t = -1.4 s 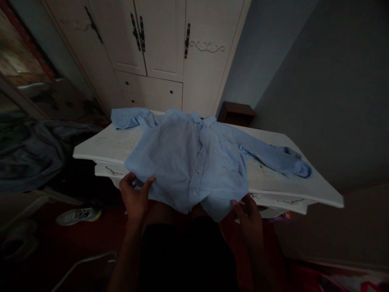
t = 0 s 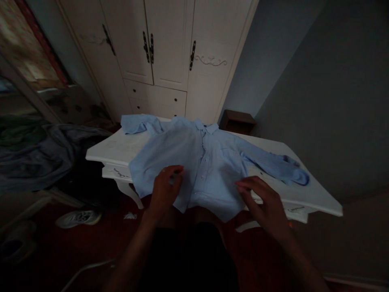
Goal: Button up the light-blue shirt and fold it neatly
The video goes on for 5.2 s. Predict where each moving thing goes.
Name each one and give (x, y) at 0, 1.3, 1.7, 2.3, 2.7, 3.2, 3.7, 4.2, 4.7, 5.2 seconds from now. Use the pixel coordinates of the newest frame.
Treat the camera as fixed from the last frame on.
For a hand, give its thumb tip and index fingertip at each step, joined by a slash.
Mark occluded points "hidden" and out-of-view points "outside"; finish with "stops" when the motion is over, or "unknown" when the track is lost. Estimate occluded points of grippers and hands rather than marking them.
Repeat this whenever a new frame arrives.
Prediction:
light-blue button-up shirt: (201, 162) (201, 158) (201, 157) stops
left hand: (181, 173)/(183, 169) (195, 173)/(198, 165) (198, 172)/(198, 165) (195, 171)/(198, 171) (193, 171)/(197, 172) (195, 171)/(198, 170) (198, 172)/(200, 168) (194, 173)/(201, 171) (197, 169)/(202, 171) (196, 170)/(200, 172)
right hand: (240, 190)/(234, 187) (202, 170)/(202, 173) (204, 173)/(203, 176) (204, 174)/(203, 175) (203, 173)/(201, 174) (202, 172)/(199, 171) (201, 171)/(202, 174) (205, 173)/(203, 175) stops

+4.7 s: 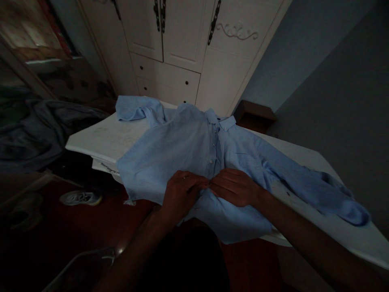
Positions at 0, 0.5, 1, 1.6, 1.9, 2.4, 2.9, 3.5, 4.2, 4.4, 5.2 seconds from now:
left hand: (203, 182)/(209, 185) (202, 183)/(208, 186) (210, 193)/(207, 180) (204, 189)/(203, 174) (204, 186)/(199, 173) (204, 185)/(202, 174) (205, 184)/(211, 177) (207, 186)/(208, 181) (209, 196)/(203, 177) (206, 191)/(202, 179) (203, 186)/(202, 177)
right hand: (213, 189)/(212, 190) (213, 190)/(211, 190) (213, 189)/(210, 187) (213, 186)/(210, 186) (212, 186)/(208, 183) (210, 185)/(206, 183) (214, 187)/(214, 190) (213, 186)/(213, 188) (213, 189)/(206, 186) stops

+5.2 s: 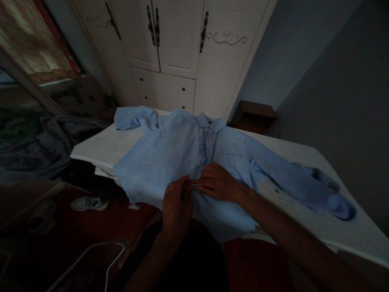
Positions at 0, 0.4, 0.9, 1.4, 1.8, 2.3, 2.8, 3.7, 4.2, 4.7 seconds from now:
light-blue button-up shirt: (202, 162) (201, 162) (201, 161) (197, 163) (196, 165) (194, 165) (193, 166) (195, 166) stops
left hand: (189, 186)/(188, 177) (187, 185)/(188, 180) (188, 185)/(187, 183) (187, 184)/(184, 182) (186, 185)/(184, 182) (186, 187)/(186, 183) (185, 190)/(188, 187) (190, 186)/(191, 189) (185, 190)/(187, 180) (162, 183)/(163, 170)
right hand: (196, 189)/(194, 185) (196, 189)/(197, 185) (198, 186)/(199, 184) (201, 190)/(201, 191) (194, 189)/(194, 190) (191, 190)/(193, 190) (191, 191)/(194, 192) (190, 193)/(193, 194) (192, 189)/(197, 194) (243, 197)/(255, 194)

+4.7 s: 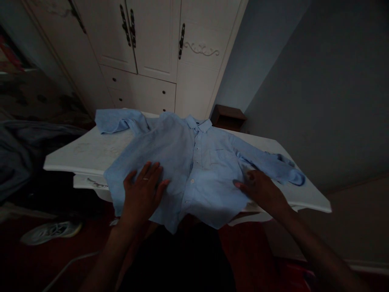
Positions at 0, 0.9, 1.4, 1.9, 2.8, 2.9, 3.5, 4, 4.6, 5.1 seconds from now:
left hand: (166, 181)/(163, 169) (173, 182)/(169, 170) (191, 162)/(193, 162) (191, 161)/(193, 163) (192, 159)/(195, 160) (192, 159)/(195, 160) (193, 160)/(197, 161) (194, 163)/(199, 163) (190, 164)/(198, 163) (189, 162)/(195, 165)
right hand: (236, 182)/(243, 179) (248, 178)/(248, 176) (207, 162)/(189, 158) (197, 157)/(193, 158) (198, 161)/(198, 164) stops

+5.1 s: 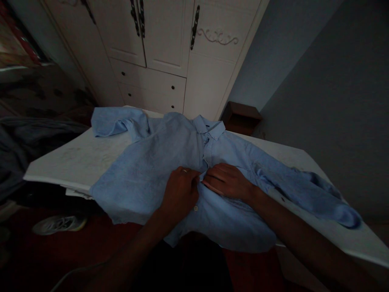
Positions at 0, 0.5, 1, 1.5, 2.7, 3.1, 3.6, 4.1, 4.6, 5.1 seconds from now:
light-blue button-up shirt: (201, 174) (200, 175) (199, 175) (199, 176) (199, 175) (198, 176) (201, 178) (204, 178) (207, 181) (205, 172)
left hand: (195, 179)/(202, 183) (195, 176)/(203, 178) (195, 176)/(203, 178) (197, 179)/(200, 171) (194, 177)/(195, 167) (190, 188)/(185, 171) (196, 200)/(184, 172) (198, 186)/(188, 174) (230, 174)/(230, 168) (222, 154)/(223, 154)
right hand: (204, 181)/(206, 181) (204, 181)/(203, 185) (202, 184)/(201, 184) (204, 184)/(203, 184) (201, 179)/(205, 182) (246, 189)/(253, 175) (269, 197)/(268, 192) (287, 188)/(277, 185) (237, 166)/(233, 185) (222, 151)/(219, 164)

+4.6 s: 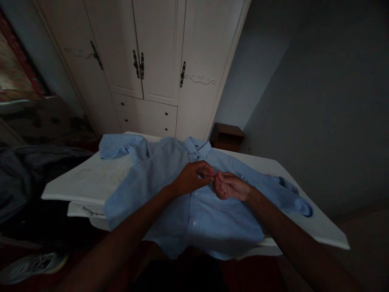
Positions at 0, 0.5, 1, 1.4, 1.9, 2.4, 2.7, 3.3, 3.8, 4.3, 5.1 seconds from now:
light-blue button-up shirt: (197, 187) (197, 182) (196, 180) (196, 179) (196, 179) (197, 179) (197, 178) (198, 176) (196, 178) (196, 177) (196, 183)
left hand: (213, 179)/(213, 175) (208, 166)/(209, 166) (207, 165)/(209, 165) (208, 167)/(208, 168) (207, 165)/(209, 165) (207, 166)/(208, 167) (209, 166)/(208, 169) (209, 165)/(207, 161) (207, 166)/(205, 160) (206, 166)/(198, 168) (189, 158)/(190, 159)
right hand: (217, 173)/(217, 188) (208, 163)/(207, 174) (207, 163)/(205, 174) (205, 166)/(204, 175) (207, 163)/(204, 173) (207, 163)/(205, 172) (207, 164)/(205, 172) (211, 161)/(206, 169) (208, 165)/(206, 173) (207, 164)/(205, 174) (208, 162)/(210, 168)

